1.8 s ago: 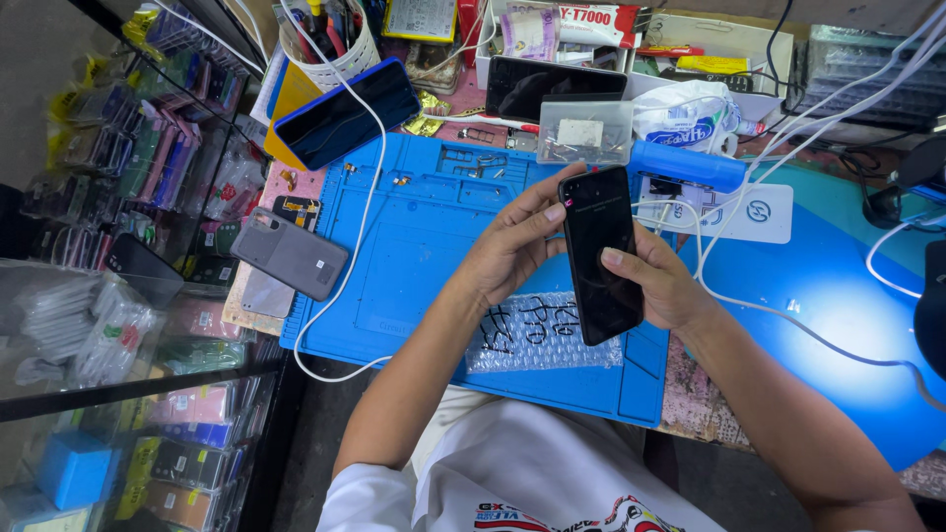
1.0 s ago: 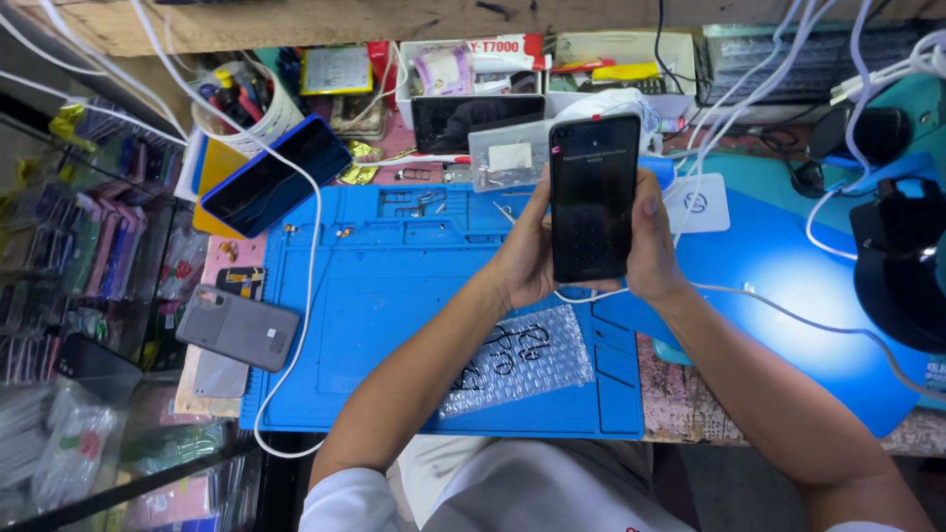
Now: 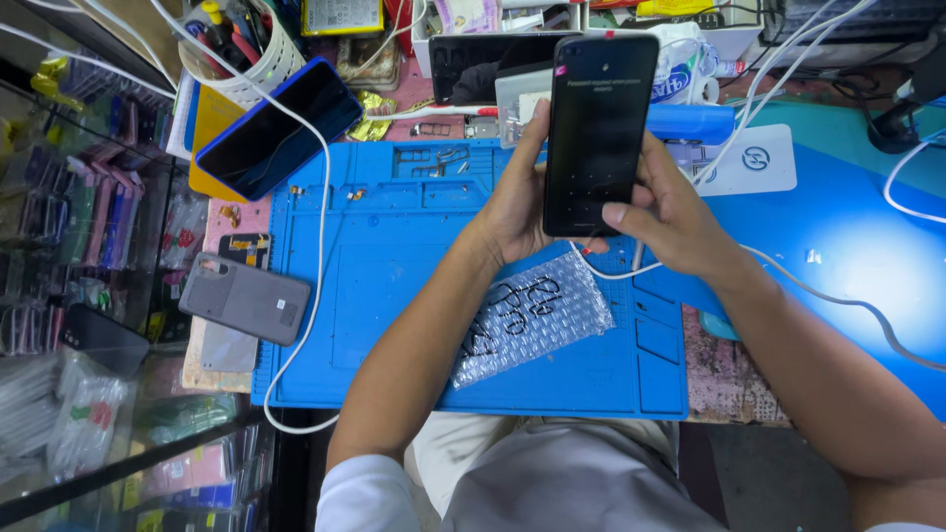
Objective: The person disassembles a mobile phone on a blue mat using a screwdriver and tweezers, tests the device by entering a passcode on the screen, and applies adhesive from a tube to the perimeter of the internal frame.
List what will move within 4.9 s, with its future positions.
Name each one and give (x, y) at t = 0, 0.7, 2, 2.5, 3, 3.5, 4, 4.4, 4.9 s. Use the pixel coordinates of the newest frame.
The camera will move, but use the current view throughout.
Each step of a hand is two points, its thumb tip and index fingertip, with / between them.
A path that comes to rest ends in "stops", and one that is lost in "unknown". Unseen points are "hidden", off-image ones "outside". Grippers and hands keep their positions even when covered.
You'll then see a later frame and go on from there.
black smartphone: (597, 136) (597, 151) (658, 132) (655, 134) (667, 135) (631, 120) (598, 109) (589, 127) (581, 126)
white charging cable: (324, 207) (281, 286) (399, 207) (401, 202) (433, 193) (429, 174) (384, 166) stops
left hand: (533, 103)/(638, 147) (391, 401)/(382, 359) (611, 233)/(627, 227) (606, 237)/(625, 230) (597, 235)/(613, 243) (552, 135)/(607, 139) (539, 99)/(625, 122) (528, 115)/(616, 131) (519, 120)/(600, 135)
right hand: (608, 209)/(606, 132) (621, 194)/(586, 172) (705, 140)/(636, 135) (699, 149)/(637, 141) (704, 164)/(647, 149) (678, 138)/(623, 130) (642, 127)/(647, 70) (568, 210)/(581, 145) (581, 204)/(600, 139)

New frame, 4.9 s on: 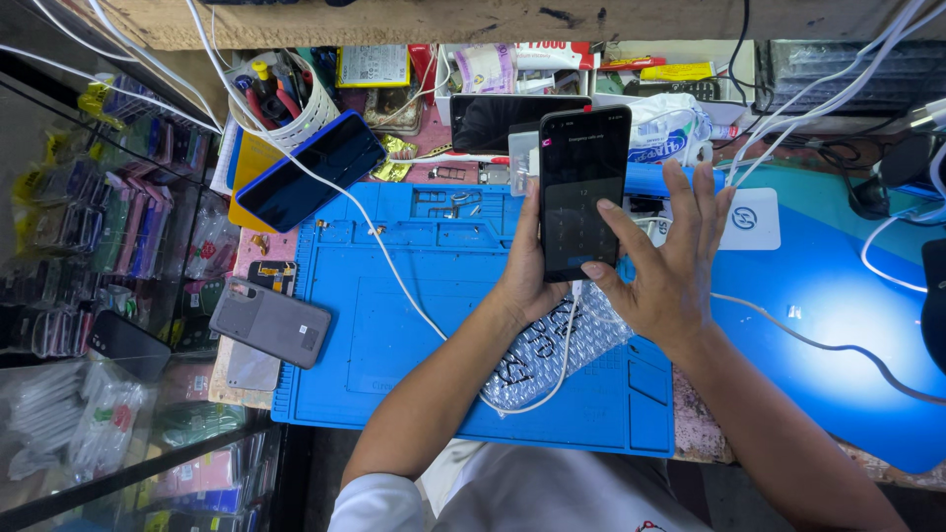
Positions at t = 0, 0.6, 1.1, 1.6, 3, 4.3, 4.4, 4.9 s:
black smartphone: (584, 194) (580, 192) (569, 197) (567, 193) (561, 194) (565, 196) stops
left hand: (524, 186)/(602, 201) (520, 185)/(602, 194) (510, 190)/(603, 194) (507, 191)/(600, 198) stops
right hand: (582, 269)/(601, 208) (581, 280)/(598, 221) (565, 298)/(575, 243) (559, 307)/(571, 254) (597, 287)/(590, 269) (566, 299)/(581, 265) (566, 298)/(583, 266) (572, 297)/(592, 291)

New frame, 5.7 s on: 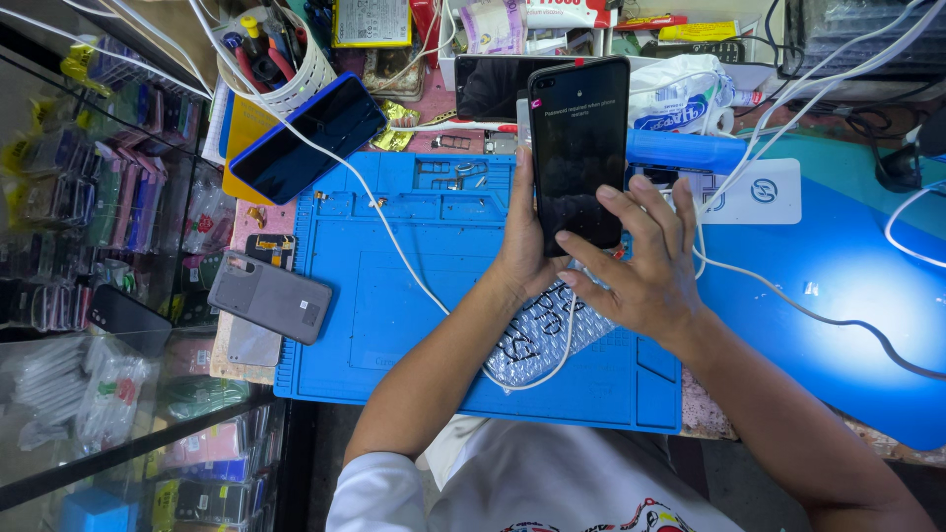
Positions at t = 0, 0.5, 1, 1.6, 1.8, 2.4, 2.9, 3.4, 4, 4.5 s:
black smartphone: (578, 155) (568, 153) (572, 153) (569, 153) (600, 150) (736, 133) (543, 287) (520, 320) stops
white charging cable: (389, 231) (389, 231) (389, 231) (389, 231) (389, 231) (484, 220) (600, 160) (643, 169) stops
bubble wrap pouch: (553, 328) (553, 328) (553, 328) (553, 328) (553, 328) (592, 267) (514, 330) (503, 357) stops
white adhesive tube with binder clip: (563, 12) (563, 12) (563, 12) (563, 12) (563, 12) (563, 12) (563, 12) (563, 12) (591, 15) (732, 92)
left hand: (515, 155)/(604, 157) (503, 153)/(607, 160) (506, 150)/(596, 153) (502, 155)/(602, 156) (528, 152)/(614, 151) (555, 349)/(543, 309) (453, 386)/(461, 359) (515, 260)/(518, 243) (575, 14)/outside (645, 135)/(685, 109)
right hand: (560, 275)/(565, 236) (568, 267)/(589, 233) (565, 275)/(577, 236) (578, 267)/(591, 235) (607, 234)/(639, 188) (674, 259)/(664, 245) (579, 307)/(572, 304) (626, 362)/(631, 339) (718, 366)/(722, 359) (720, 367)/(728, 356)

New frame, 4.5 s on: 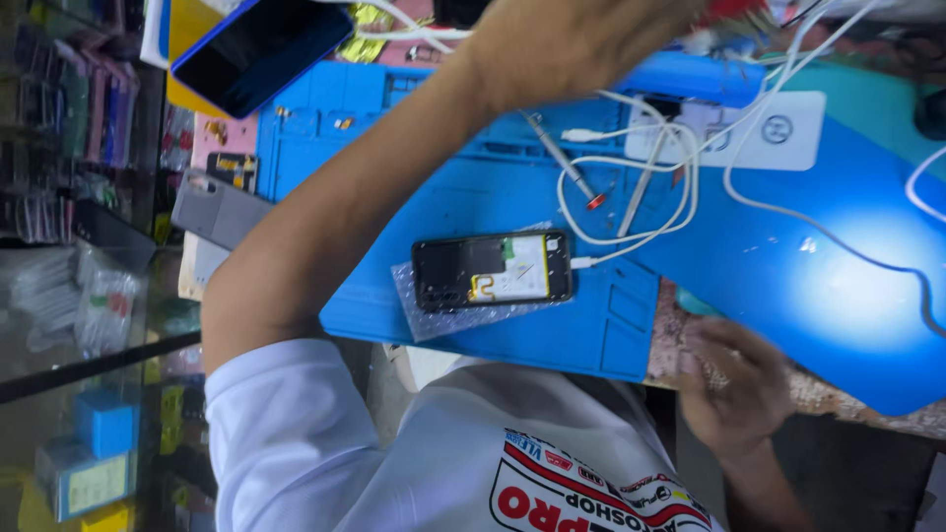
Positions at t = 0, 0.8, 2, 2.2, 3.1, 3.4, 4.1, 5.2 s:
black smartphone: (492, 270) (499, 271) (499, 287) (483, 293) (449, 300) (456, 290) (462, 282) (461, 282)
white adhesive tube with binder clip: (724, 15) (698, 318) (661, 203) (652, 212) (558, 204) (469, 182) (439, 187) (438, 186)
left hand: (621, 70)/(670, 37) (505, 323)/(493, 251) (450, 290)/(444, 251) (507, 344)/(465, 272) (405, 373)/(396, 346) (476, 356)/(483, 317) (484, 336)/(478, 283) (483, 336)/(479, 284)
right hand: (686, 343)/(696, 334) (786, 322)/(759, 289) (765, 209)/(724, 184) (764, 222)/(728, 192) (600, 181)/(574, 206) (521, 117)/(502, 143) (481, 120)/(475, 147) (477, 121)/(475, 142)

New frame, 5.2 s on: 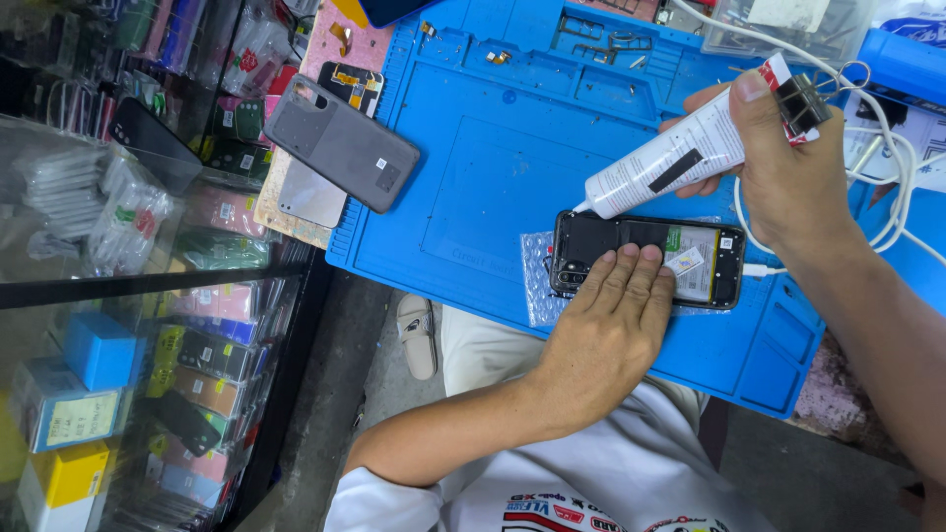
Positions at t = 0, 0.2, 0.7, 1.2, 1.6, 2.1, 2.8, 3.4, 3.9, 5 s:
white adhesive tube with binder clip: (687, 148) (691, 148) (700, 152) (714, 157) (731, 160) (745, 163) (775, 170) (802, 175) (835, 179) (891, 207)
right hand: (748, 81)/(697, 105) (754, 83)/(705, 106) (766, 91)/(714, 110) (781, 93)/(726, 114) (801, 97)/(738, 124) (816, 102)/(754, 127) (855, 112)/(787, 129) (891, 118)/(819, 135) (929, 125)/(854, 142) outside/(913, 181)

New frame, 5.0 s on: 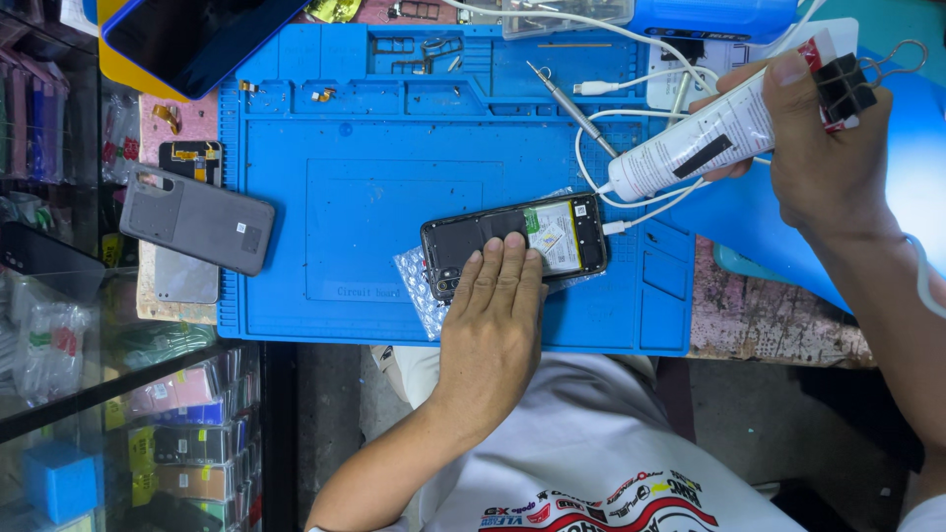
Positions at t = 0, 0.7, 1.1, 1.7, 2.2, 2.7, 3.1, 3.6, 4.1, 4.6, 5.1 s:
white adhesive tube with binder clip: (712, 133) (719, 156) (720, 171) (703, 247) (596, 320) (586, 316) (591, 318) (599, 321) (609, 326) (617, 328) (622, 328)
left hand: (530, 291)/(527, 251) (531, 292)/(528, 252) (530, 290)/(526, 251) (464, 278)/(472, 244) (498, 343)/(399, 280) (509, 342)/(396, 275) (512, 343)/(394, 273) (525, 343)/(387, 271) (533, 343)/(388, 273) (544, 345)/(398, 269) (550, 343)/(401, 268)
right hand: (781, 67)/(728, 100) (784, 98)/(729, 133) (783, 115)/(731, 135) (786, 209)/(727, 222) (663, 345)/(647, 306) (647, 338)/(637, 305) (649, 347)/(646, 307) (661, 352)/(663, 310) (669, 352)/(677, 313) (680, 354)/(685, 314) (686, 358)/(680, 318)

